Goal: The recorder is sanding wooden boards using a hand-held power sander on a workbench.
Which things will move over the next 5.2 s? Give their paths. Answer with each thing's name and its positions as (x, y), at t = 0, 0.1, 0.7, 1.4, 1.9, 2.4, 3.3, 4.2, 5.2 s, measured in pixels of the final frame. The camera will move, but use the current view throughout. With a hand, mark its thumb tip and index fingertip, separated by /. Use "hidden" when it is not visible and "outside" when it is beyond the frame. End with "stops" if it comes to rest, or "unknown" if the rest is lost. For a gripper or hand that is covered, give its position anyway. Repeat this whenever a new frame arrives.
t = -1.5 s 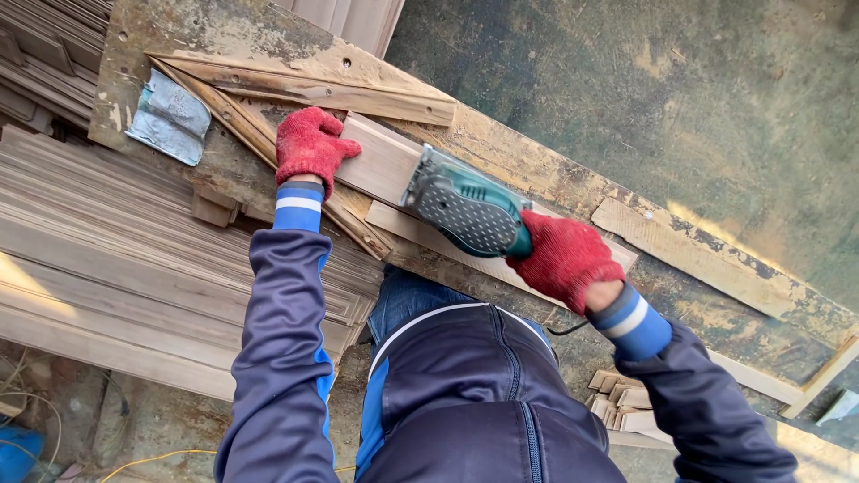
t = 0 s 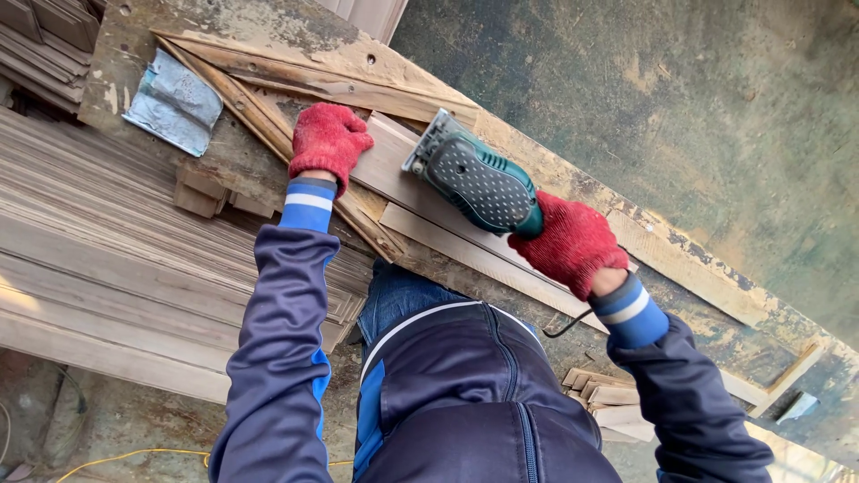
teal power sander: (470, 174) (458, 169) (468, 177) (525, 244) (629, 291) (542, 251) (576, 268) (593, 275) (570, 254)
right hand: (510, 243)/(527, 220) (493, 239)/(512, 214) (499, 244)/(520, 218) (552, 303)/(567, 288) (643, 355)/(662, 340) (576, 312)/(580, 278) (598, 328)/(601, 307) (612, 329)/(625, 318) (600, 314)/(606, 295)

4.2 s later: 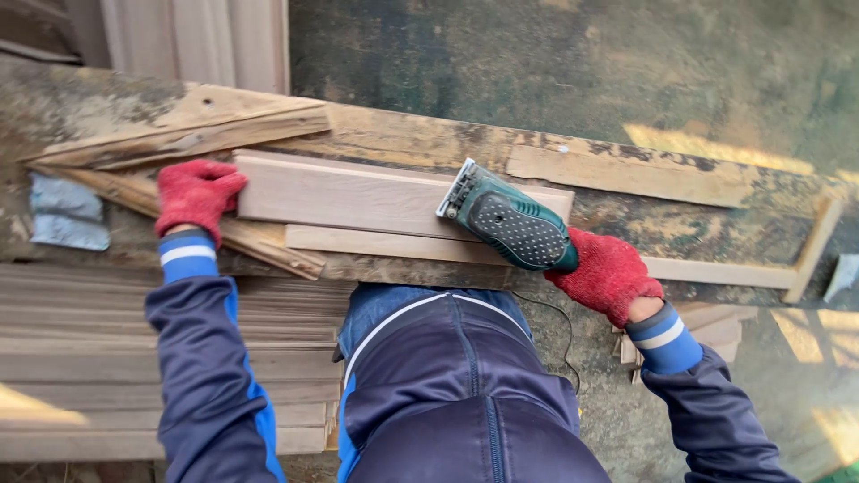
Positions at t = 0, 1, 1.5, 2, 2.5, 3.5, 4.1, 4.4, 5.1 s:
teal power sander: (507, 219) (463, 208) (653, 253) (729, 336) (722, 341) (688, 312) (651, 293) (579, 249) (542, 221)
pale grooved wooden board: (400, 200) (394, 198) (390, 199) (414, 205) (333, 115) (437, 205) (384, 198) (378, 201) (368, 199)
left hand: (242, 177)/(235, 168) (242, 177)/(232, 169) (236, 181)/(225, 176) (443, 234)/(450, 171) (240, 26)/(207, 25) (408, 211)/(384, 207) (379, 189)/(343, 146) (301, 149)/(248, 119) (307, 151)/(257, 116)
right hand: (541, 266)/(559, 249) (514, 257)/(516, 234) (667, 319)/(681, 300) (715, 393)/(720, 384) (714, 397)/(716, 391) (687, 369)/(693, 364) (658, 360)/(667, 347) (609, 319)/(622, 289) (589, 272)/(594, 233)

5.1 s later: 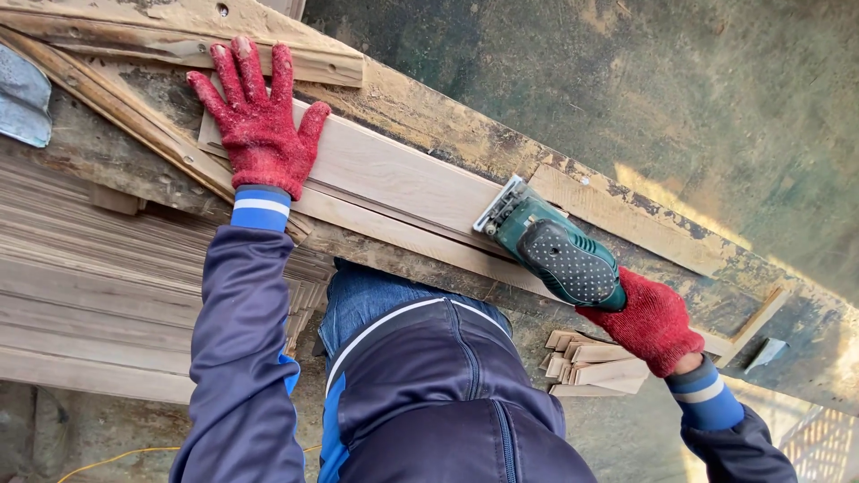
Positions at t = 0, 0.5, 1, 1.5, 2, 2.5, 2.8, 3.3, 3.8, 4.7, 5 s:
teal power sander: (550, 247) (498, 243) (425, 178) (495, 222) (573, 258) (527, 235) (487, 218) (568, 237) (540, 239) (552, 246) (556, 234)
left hand: (328, 101)/(281, 41) (326, 100)/(281, 42) (315, 96)/(280, 41) stops
right hand: (583, 311)/(597, 273) (539, 303)/(544, 263) (470, 253)/(480, 209) (526, 291)/(540, 259) (589, 327)/(609, 307) (558, 305)/(571, 267) (530, 286)/(537, 248) (588, 306)/(607, 282) (569, 310)/(581, 274) (592, 305)/(602, 271) (600, 293)/(604, 254)

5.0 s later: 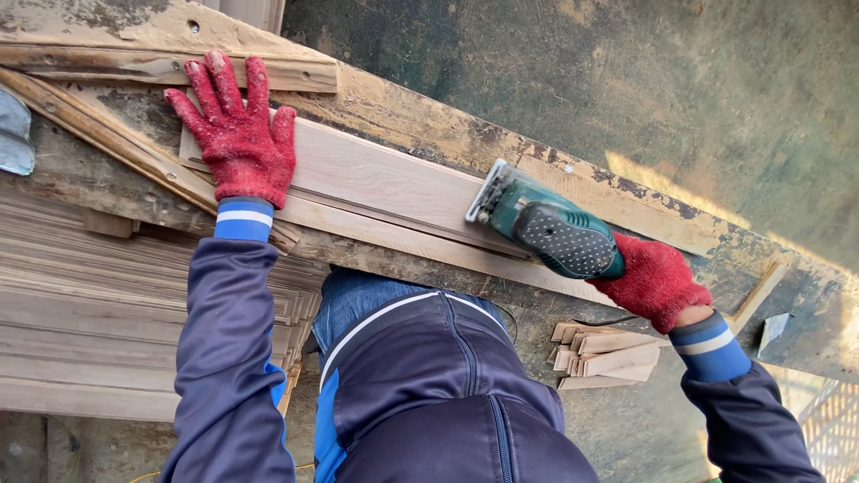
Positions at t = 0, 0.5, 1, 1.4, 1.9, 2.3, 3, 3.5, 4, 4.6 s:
teal power sander: (544, 225) (461, 223) (368, 184) (337, 181) (497, 222) (588, 264) (603, 411) (551, 458) outside outside
pale grooved wooden board: (368, 174) (372, 173) (361, 166) (377, 171) (369, 168) (360, 167) (364, 169) (556, 198) (624, 217) (667, 243)
left hand: (291, 107)/(254, 54) (292, 108)/(252, 55) (229, 143)/(199, 122) (217, 143)/(187, 119) (216, 141)/(173, 121) (197, 140)/(137, 120) (363, 191)/(352, 149) (586, 208)/(589, 184) (652, 226)/(666, 210) (774, 435)/(785, 429)
right hand: (591, 280)/(593, 241) (513, 275)/(507, 235) (415, 239)/(433, 212) (404, 230)/(402, 207) (543, 286)/(547, 250) (617, 332)/(630, 301) (588, 458)/(591, 455) outside outside outside

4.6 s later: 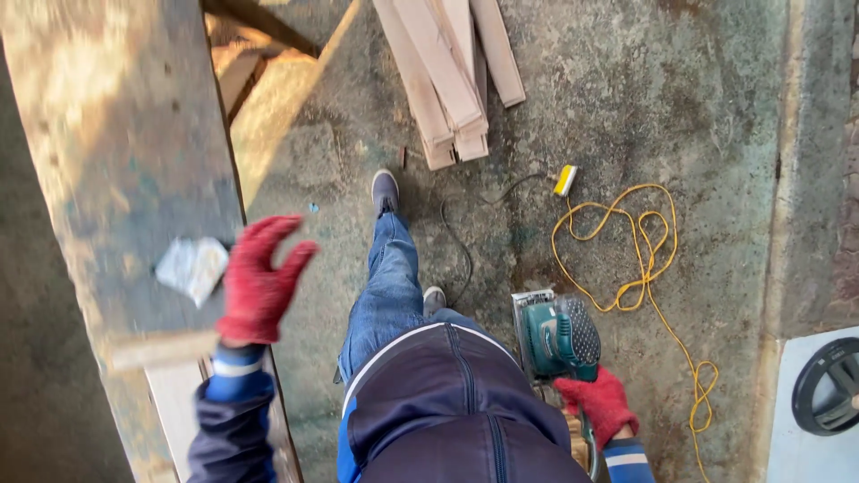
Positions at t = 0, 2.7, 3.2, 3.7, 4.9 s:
teal power sander: (557, 338) hidden hidden (215, 379) (251, 423)
pale grooved wooden board: (177, 416) (177, 416) (177, 416) (177, 416) (217, 473)
left hand: (314, 249)/(298, 223) (190, 482)/(195, 478) outside outside outside

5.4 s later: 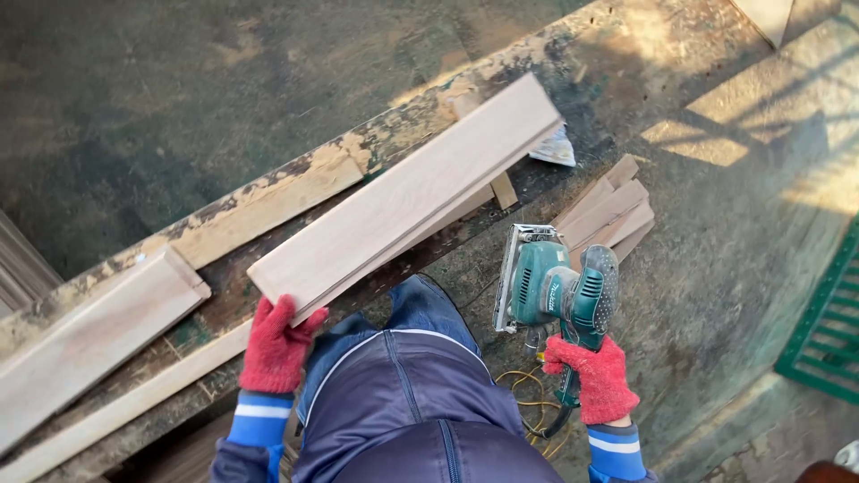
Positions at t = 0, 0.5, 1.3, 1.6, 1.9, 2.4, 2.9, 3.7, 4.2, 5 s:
teal power sander: (557, 286) (567, 285) (386, 286) (380, 298) (284, 306) (164, 356) (167, 348) outside (24, 422) (188, 328)
pale grooved wooden board: (407, 196) (521, 108) (456, 158) stops
pale wooden board with reddish stain: (67, 356) (67, 356) (39, 391) (50, 392) (64, 389) (62, 404) (12, 432) (31, 415) (21, 416) (43, 417)
left hand: (283, 303)/(288, 284) (408, 190)/(394, 171) (88, 334)/(55, 337) (113, 353)/(31, 351) (86, 353)/(40, 343) outside outside outside outside outside
right hand: (557, 347)/(560, 334) (569, 344)/(570, 332) (408, 351)/(421, 333) (414, 365)/(414, 341) (336, 367)/(345, 346) (203, 397)/(203, 349) (200, 384)/(194, 339) outside/(14, 452) (65, 455)/(62, 411) (221, 372)/(225, 335)

